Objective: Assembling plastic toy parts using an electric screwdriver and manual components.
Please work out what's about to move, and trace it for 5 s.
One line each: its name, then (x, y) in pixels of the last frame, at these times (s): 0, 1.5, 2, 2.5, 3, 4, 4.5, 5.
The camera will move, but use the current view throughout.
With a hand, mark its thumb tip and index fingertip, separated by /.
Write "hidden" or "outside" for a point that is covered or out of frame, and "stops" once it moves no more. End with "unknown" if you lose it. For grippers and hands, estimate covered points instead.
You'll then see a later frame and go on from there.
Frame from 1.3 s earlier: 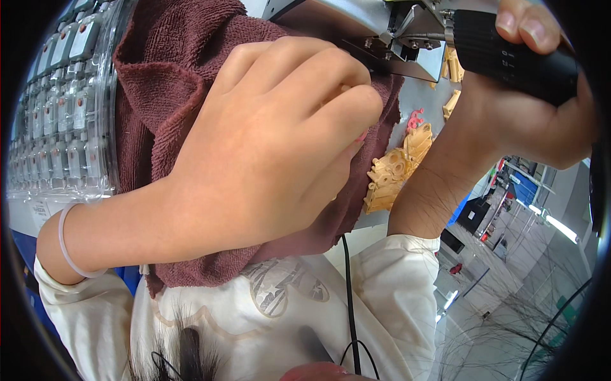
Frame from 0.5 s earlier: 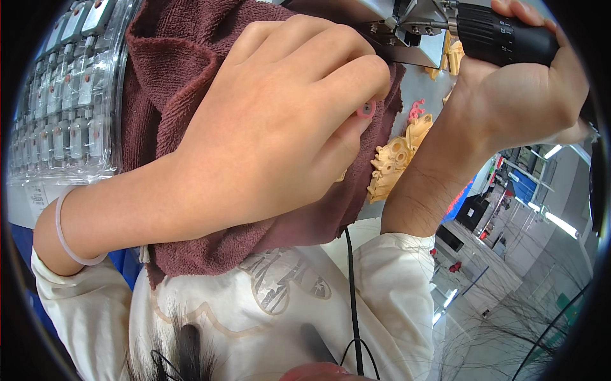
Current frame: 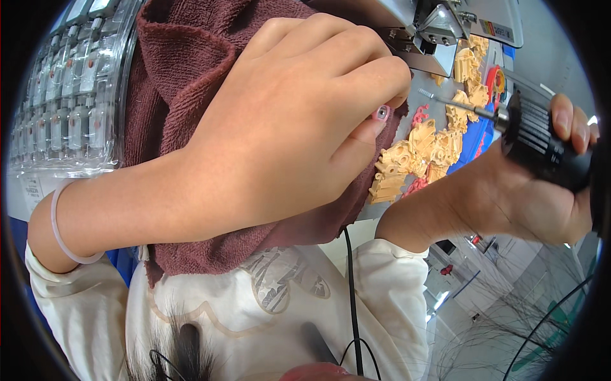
black electric screwdriver: (568, 162) (549, 163) (538, 166) (527, 153) (547, 166) (467, 142) (435, 137) (466, 122)
maroon towel: (186, 76) (186, 76) (186, 76) (186, 76) (186, 76) (249, 84) (249, 35) (259, 41)
small pink plastic crank: (382, 113) (388, 111) (384, 111) (377, 104) (375, 73) hidden hidden hidden
left hand: (351, 116)/(383, 100) (360, 111)/(393, 89) (356, 111)/(390, 88) (345, 103)/(382, 74) (329, 111)/(396, 57) (144, 194)/(143, 174) (211, 142)/(186, 116) (221, 160)/(183, 125)

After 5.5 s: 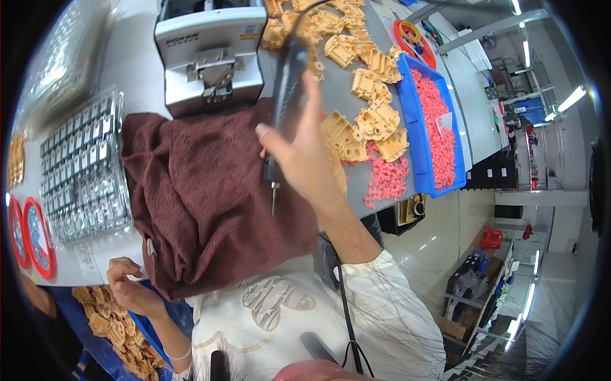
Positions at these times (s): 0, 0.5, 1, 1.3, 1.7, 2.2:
beige plastic toy housing: hidden hidden (285, 6) (370, 51) (219, 153) (219, 164)
left hand: (125, 291)/(135, 269) (135, 272)/(132, 262) (141, 263)/(135, 258) (149, 264)/(138, 259) (109, 285)/(100, 278) (77, 199)/(68, 181)
right hand: (259, 127)/(304, 74) outside (294, 18)/outside (383, 54)/(375, 19) (222, 148)/(200, 130) (251, 140)/(229, 121)

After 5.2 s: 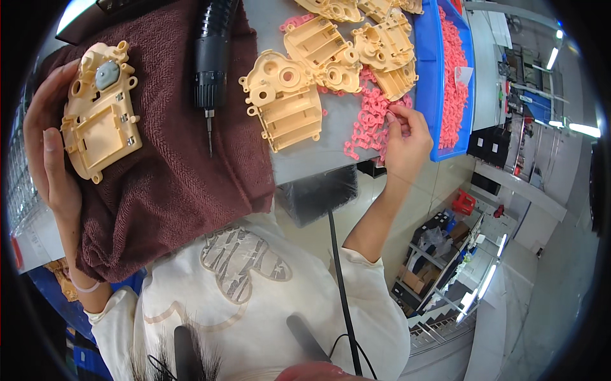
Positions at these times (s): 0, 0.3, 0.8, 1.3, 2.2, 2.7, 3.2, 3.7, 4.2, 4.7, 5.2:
black electric screwdriver: (216, 33) (216, 33) (216, 33) (216, 33) (216, 33) (216, 33) (216, 33) (216, 33) (216, 33) outside hidden
beige plastic toy housing: (100, 112) (99, 109) (101, 106) (98, 114) (111, 124) (110, 124) (109, 125) (111, 130) (107, 114) (130, 125) (137, 134)
small pink plastic crank: hidden hidden (410, 115) (198, 83) (117, 73) (120, 71) (122, 73) (137, 66) (113, 71) (127, 70) (128, 66)
left hand: (52, 134)/(60, 73) (53, 125)/(61, 70) (54, 120)/(61, 70) (89, 165)/(86, 62) (135, 157)/(103, 51) (136, 159)/(98, 54) (134, 158)/(97, 56) (133, 154)/(98, 54) (127, 146)/(97, 50) (130, 84)/(121, 63) (129, 76)/(122, 55)
right hand: (391, 117)/(395, 108) (411, 107)/(415, 107) (409, 116)/(418, 114) (208, 81)/(214, 68) (131, 79)/(106, 65) (137, 86)/(115, 69) (124, 92)/(121, 62) (135, 80)/(138, 61) (223, 11)/outside outside unknown

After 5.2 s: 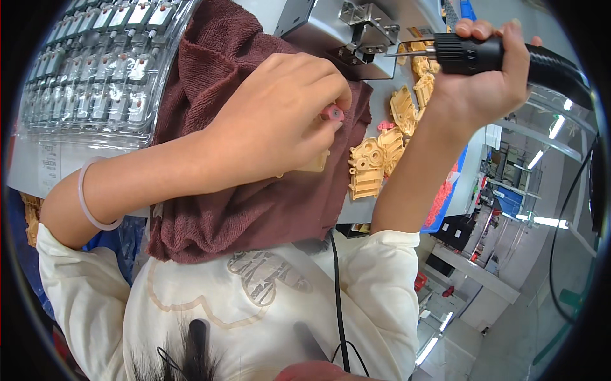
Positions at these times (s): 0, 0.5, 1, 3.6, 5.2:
black electric screwdriver: (511, 59) (481, 39) (477, 42) (450, 150) (467, 40)
right hand: (512, 36)/(525, 39) (466, 17)/(507, 12) (470, 6)/(472, 6) (488, 156)/(475, 124) (478, 41)/(460, 29)

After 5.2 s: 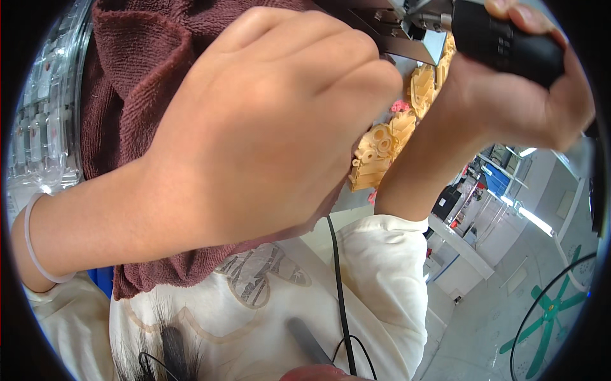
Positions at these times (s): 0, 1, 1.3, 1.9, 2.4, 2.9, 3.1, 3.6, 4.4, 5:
black electric screwdriver: (544, 59) (564, 92) (565, 103) (560, 116) (555, 89) (550, 87) (553, 99) (550, 215) (546, 202) (543, 204)
right hand: (551, 64)/(536, 39) (562, 80)/(551, 57) (567, 87)/(557, 67) (559, 83)/(549, 65) (563, 85)/(552, 64) (563, 94)/(552, 75) (564, 86)/(553, 74) (587, 230)/(584, 195) (577, 234)/(574, 188) (577, 211)/(568, 156)

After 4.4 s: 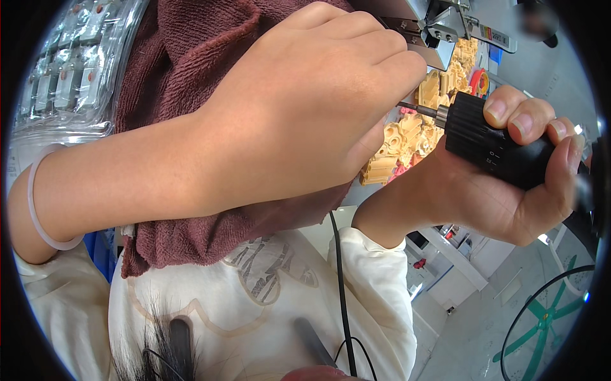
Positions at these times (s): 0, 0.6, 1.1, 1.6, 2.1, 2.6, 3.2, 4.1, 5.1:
black electric screwdriver: (539, 170) (537, 172) (532, 185) (526, 186) (525, 179) (523, 131) (479, 201) (400, 75) outside
small pink plastic crank: hidden hidden hidden hidden hidden (390, 105) (264, 166) hidden hidden
left hand: (385, 110)/(410, 98) (377, 110)/(398, 95) unknown
right hand: (569, 193)/(560, 155) (566, 175)/(552, 130) (560, 207)/(553, 166) (547, 216)/(545, 169) (548, 184)/(539, 146) (546, 153)/(564, 128) (480, 199)/(498, 175) (387, 93)/(441, 77) (324, 194)/(326, 190)

